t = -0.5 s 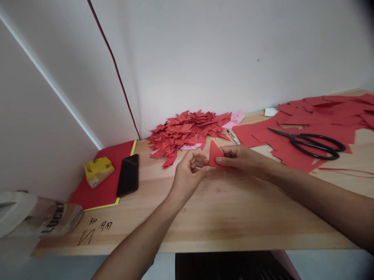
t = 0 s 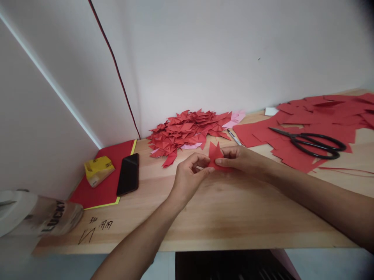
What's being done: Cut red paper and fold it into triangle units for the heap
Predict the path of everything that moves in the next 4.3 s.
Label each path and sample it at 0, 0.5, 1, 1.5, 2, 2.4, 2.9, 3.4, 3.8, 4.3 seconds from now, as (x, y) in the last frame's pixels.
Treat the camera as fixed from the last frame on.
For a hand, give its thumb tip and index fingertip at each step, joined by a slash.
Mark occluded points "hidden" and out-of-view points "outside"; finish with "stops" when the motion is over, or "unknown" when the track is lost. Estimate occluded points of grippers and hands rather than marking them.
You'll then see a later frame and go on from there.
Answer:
red paper triangle: (215, 156) (213, 156) (212, 156) (212, 158) (214, 169) (214, 171) (211, 177) (207, 170) (213, 174) (217, 175)
left hand: (215, 168)/(210, 164) (216, 168)/(208, 169) (214, 167)/(203, 162) (216, 169)/(212, 172) (211, 164)/(207, 169) (209, 165)/(208, 170) (209, 164)/(210, 172) (203, 160)/(202, 167) (211, 163)/(209, 169) (214, 169)/(213, 175)
right hand: (214, 162)/(218, 167) (214, 162)/(220, 167) (211, 163)/(218, 168) (211, 168)/(223, 168) (215, 160)/(220, 163) (214, 159)/(226, 168) (211, 164)/(225, 171) (217, 157)/(231, 165) (213, 163)/(226, 170) (216, 163)/(221, 170)

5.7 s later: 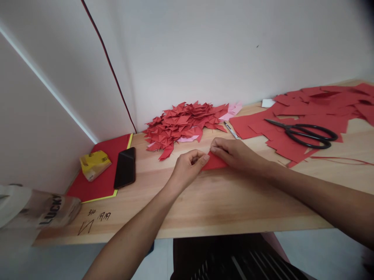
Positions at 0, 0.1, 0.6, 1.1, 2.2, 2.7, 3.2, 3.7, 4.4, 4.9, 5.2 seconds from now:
red paper triangle: (214, 162) (212, 166) (208, 162) (205, 163) (209, 166) (204, 145) (205, 151) (203, 152) (219, 170) (218, 167) (210, 163)
left hand: (210, 155)/(208, 162) (211, 158)/(209, 164) (207, 155)/(204, 162) (202, 151)/(202, 161) (210, 157)/(208, 163) (204, 152)/(203, 154) (210, 158)/(206, 163) (209, 159)/(204, 166) (220, 175)/(213, 179) (216, 171)/(212, 178) (205, 158)/(204, 164)
right hand: (212, 149)/(217, 155) (210, 152)/(214, 158) (209, 150)/(223, 158) (209, 152)/(224, 161) (210, 154)/(223, 162) (208, 150)/(217, 154) (209, 161)/(218, 163) (215, 155)/(221, 160) (214, 140)/(222, 148) (206, 162)/(218, 162) (211, 153)/(221, 156)

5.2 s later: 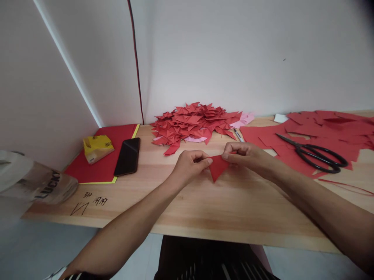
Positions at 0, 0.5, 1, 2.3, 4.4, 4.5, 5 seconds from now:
red paper triangle: (217, 166) (218, 176) (216, 173) (225, 165) (232, 164) (231, 165) (226, 168)
left hand: (213, 161)/(211, 166) (214, 165)/(214, 170) (215, 163)/(210, 168) (214, 166)/(206, 174) (220, 164)/(213, 173) (222, 165)/(214, 176) (207, 162)/(219, 143)
right hand: (221, 156)/(229, 162) (213, 163)/(227, 170) (223, 154)/(233, 161) (219, 151)/(232, 159) (230, 154)/(218, 154) (230, 155)/(221, 156) (223, 159)/(234, 166)

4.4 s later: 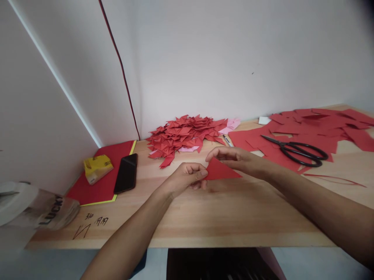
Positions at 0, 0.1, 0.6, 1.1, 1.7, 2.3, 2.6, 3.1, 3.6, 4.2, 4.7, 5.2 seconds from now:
red paper triangle: (220, 170) (219, 172) (217, 175) (222, 180) (216, 178) (209, 172) stops
left hand: (209, 172)/(205, 181) (210, 173)/(206, 183) (199, 170)/(206, 152) (212, 180)/(214, 180) (209, 181)/(208, 181) (208, 180)/(207, 183) (203, 179)/(206, 178) (202, 181)/(206, 180) (205, 181)/(208, 178) (204, 185)/(209, 180) stops
right hand: (216, 162)/(207, 162) (216, 162)/(210, 164) (213, 166)/(224, 171) (214, 166)/(218, 174) (215, 172)/(213, 179) (215, 175)/(213, 179) (213, 171)/(218, 176) (214, 171)/(221, 175) (214, 171)/(221, 175) (213, 171)/(221, 175) (218, 171)/(220, 173) (219, 179)/(211, 176)

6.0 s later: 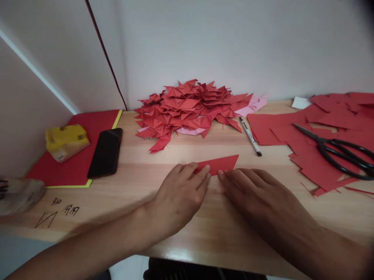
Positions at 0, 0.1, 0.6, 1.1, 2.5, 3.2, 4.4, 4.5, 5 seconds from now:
red paper triangle: (214, 165) (215, 165) (214, 169) (213, 171) (227, 217) (225, 214) (223, 212) stops
left hand: (202, 185)/(211, 176) (202, 187)/(211, 178) (200, 195)/(208, 183) (199, 194)/(207, 183) (220, 239)/(219, 225) (225, 225)/(223, 221) (228, 238)/(225, 241) (228, 238)/(225, 241) (226, 241)/(233, 239)
right hand: (242, 189)/(223, 181) (242, 189)/(224, 183) (217, 200)/(209, 179) (223, 199)/(224, 174) (248, 233)/(241, 209) (237, 217)/(237, 222) (239, 222)/(243, 227) stops

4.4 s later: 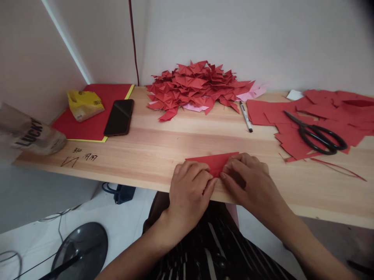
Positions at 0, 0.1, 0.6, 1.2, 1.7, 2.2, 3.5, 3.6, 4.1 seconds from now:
left hand: (215, 177)/(212, 181) (215, 178)/(212, 182) (213, 180)/(218, 179) (215, 177)/(214, 180) (213, 174)/(214, 177) (213, 174)/(212, 178) (208, 188)/(218, 182) stops
right hand: (224, 172)/(227, 176) (224, 172)/(227, 176) (225, 172)/(226, 176) (225, 173)/(224, 178) (224, 173)/(225, 177) (223, 174)/(227, 177) (226, 202)/(214, 180) (230, 202)/(218, 180) (222, 204)/(213, 180)

